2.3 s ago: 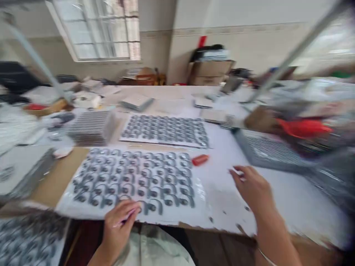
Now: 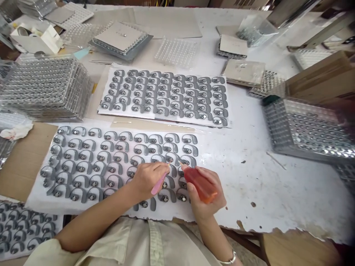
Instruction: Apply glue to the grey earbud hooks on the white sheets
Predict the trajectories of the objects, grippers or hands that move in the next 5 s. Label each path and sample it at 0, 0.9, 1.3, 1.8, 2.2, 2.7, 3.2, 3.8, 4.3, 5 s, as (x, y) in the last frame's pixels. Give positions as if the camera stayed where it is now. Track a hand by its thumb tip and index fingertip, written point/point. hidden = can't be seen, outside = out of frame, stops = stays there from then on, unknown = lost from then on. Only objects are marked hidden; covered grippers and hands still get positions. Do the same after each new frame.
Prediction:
red glue squeeze bottle: (200, 184) (193, 178) (192, 178) (192, 179) (193, 180) (192, 183) (185, 187) stops
pink pointed tool: (160, 183) (159, 185) (159, 185) (159, 185) (159, 185) (160, 182) (160, 181) (158, 175) (157, 170) (155, 163)
left hand: (162, 173)/(170, 171) (161, 174)/(169, 172) (161, 174)/(169, 172) (161, 174)/(169, 173) (161, 174)/(169, 172) (162, 173)/(168, 171) (162, 172)/(169, 171) (163, 169)/(168, 171) (164, 167)/(167, 168) (164, 164)/(166, 164)
right hand: (187, 181)/(199, 171) (182, 174)/(191, 167) (182, 174)/(190, 167) (183, 173)/(189, 167) (183, 174)/(190, 168) (181, 175)/(189, 170) (174, 178)/(183, 172) stops

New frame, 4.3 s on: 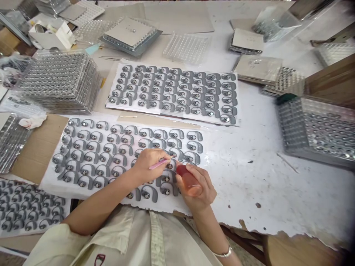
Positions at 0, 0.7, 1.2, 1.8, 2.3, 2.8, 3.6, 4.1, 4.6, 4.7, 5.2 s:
red glue squeeze bottle: (189, 180) (188, 179) (186, 178) (257, 167) (204, 148) (190, 146) (190, 146) (192, 145) (193, 147) (194, 148) (197, 149)
pink pointed tool: (160, 163) (159, 157) (158, 155) (158, 159) (162, 162) (166, 169) (166, 169) (166, 169) (166, 168) stops
left hand: (167, 161)/(171, 162) (167, 158)/(170, 158) (168, 157)/(168, 158) (168, 158)/(170, 158) (164, 154)/(171, 153) (165, 160)/(169, 157) (164, 161)/(169, 157) (164, 159)/(169, 156) (162, 160)/(169, 156) (162, 160)/(169, 155) (164, 155)/(169, 155)
right hand: (178, 172)/(187, 167) (178, 172)/(187, 166) (176, 171)/(184, 165) (243, 162)/(232, 154) (190, 144)/(196, 141) (180, 141)/(185, 142) (179, 141)/(183, 143) (181, 141)/(186, 141) (183, 140)/(186, 143) (183, 141)/(186, 143) (185, 143)/(189, 144)

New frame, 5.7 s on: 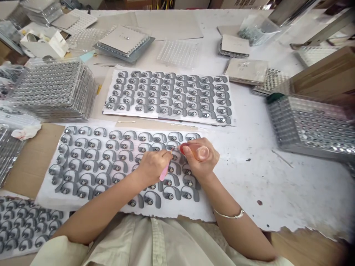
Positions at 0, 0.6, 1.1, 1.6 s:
pink pointed tool: (165, 171) (164, 167) (163, 165) (162, 162)

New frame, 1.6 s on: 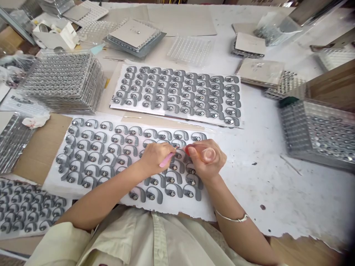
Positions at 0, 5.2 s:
pink pointed tool: (166, 159) (169, 142)
left hand: (170, 154)/(175, 154) (178, 150)/(176, 145)

